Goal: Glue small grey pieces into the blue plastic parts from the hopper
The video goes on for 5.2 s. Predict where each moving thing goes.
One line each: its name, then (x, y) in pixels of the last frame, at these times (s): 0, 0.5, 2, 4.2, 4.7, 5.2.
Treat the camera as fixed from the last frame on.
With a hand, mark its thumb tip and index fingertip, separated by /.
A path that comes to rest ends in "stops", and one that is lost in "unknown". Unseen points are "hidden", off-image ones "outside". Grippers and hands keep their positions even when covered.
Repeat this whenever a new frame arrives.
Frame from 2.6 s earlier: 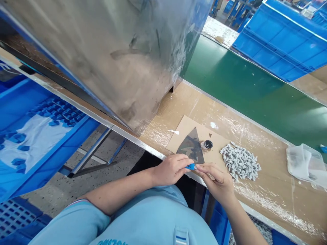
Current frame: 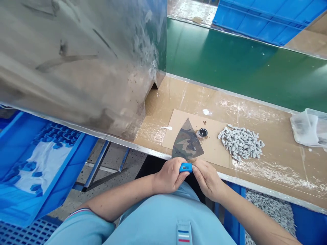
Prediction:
blue plastic part: (186, 167) (184, 161) (252, 78) (274, 102) stops
small grey piece: (194, 164) (193, 158) (253, 83) hidden hidden hidden
left hand: (187, 174)/(188, 168) (187, 160)/(186, 162) (171, 142)/(174, 139) unknown
right hand: (194, 168)/(195, 178) (194, 161)/(193, 165) (249, 77)/(243, 88) (214, 134)/(212, 131) unknown

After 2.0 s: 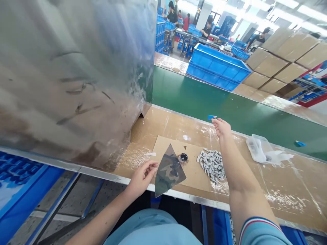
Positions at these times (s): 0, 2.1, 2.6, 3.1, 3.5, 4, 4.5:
blue plastic part: (211, 117) (212, 143) stops
blue plastic part: hidden hidden hidden (75, 182) (120, 181) (141, 178) (154, 176)
right hand: (212, 114)/(210, 120) (192, 158)/(191, 155) unknown

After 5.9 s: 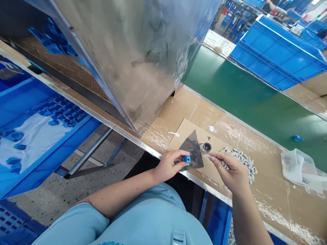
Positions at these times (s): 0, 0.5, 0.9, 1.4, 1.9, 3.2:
blue plastic part: (186, 159) (188, 162) (190, 165) (188, 169) (186, 178) (187, 177)
small grey piece: (206, 156) (195, 162) (196, 165) (195, 169) (196, 179) hidden
left hand: (188, 163)/(190, 156) (190, 165)/(192, 158) (191, 169)/(195, 162) (192, 175)/(193, 167) (189, 184)/(188, 180) (190, 182)/(187, 180)
right hand: (212, 156)/(209, 155) (199, 165)/(195, 163) (200, 168)/(197, 167) (199, 171)/(195, 171) (196, 182)/(191, 184) (195, 180)/(194, 189)

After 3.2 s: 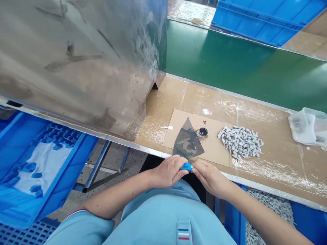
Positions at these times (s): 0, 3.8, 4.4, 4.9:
blue plastic part: (186, 167) (253, 94) stops
blue plastic part: hidden (83, 103) (132, 181) (196, 165)
small grey piece: hidden hidden (235, 130) (228, 140)
left hand: (188, 172)/(187, 169) (93, 106)/(84, 100) (133, 177)/(134, 174) (197, 164)/(198, 161)
right hand: (192, 169)/(195, 177) (232, 129)/(230, 128) (233, 132)/(231, 129) (230, 142)/(227, 139)

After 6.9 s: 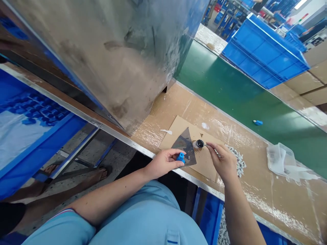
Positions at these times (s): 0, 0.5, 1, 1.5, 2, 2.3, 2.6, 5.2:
blue plastic part: (181, 158) (181, 157) (181, 158) (183, 160) (184, 161) (184, 162) (184, 167) hidden
small grey piece: (205, 145) (204, 144) (205, 152) (191, 161) (191, 163) (192, 164) (190, 167) hidden
left hand: (186, 166)/(187, 155) (184, 164)/(186, 154) (184, 162)/(187, 155) (184, 165)/(187, 159) (185, 165)/(189, 160) (185, 166)/(189, 162) (184, 169)/(188, 166) outside
right hand: (209, 146)/(204, 145) (207, 147)/(202, 144) (208, 154)/(205, 150) (194, 162)/(191, 160) (194, 164)/(191, 163) (194, 166)/(192, 165) (192, 170)/(190, 171) unknown

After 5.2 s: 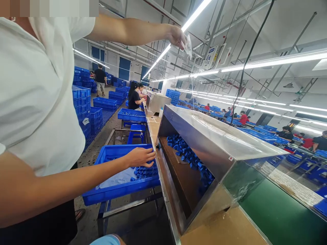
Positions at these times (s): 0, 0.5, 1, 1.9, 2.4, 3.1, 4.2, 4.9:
left hand: (156, 165)/(158, 164) (139, 169)/(144, 170) outside outside outside outside outside outside

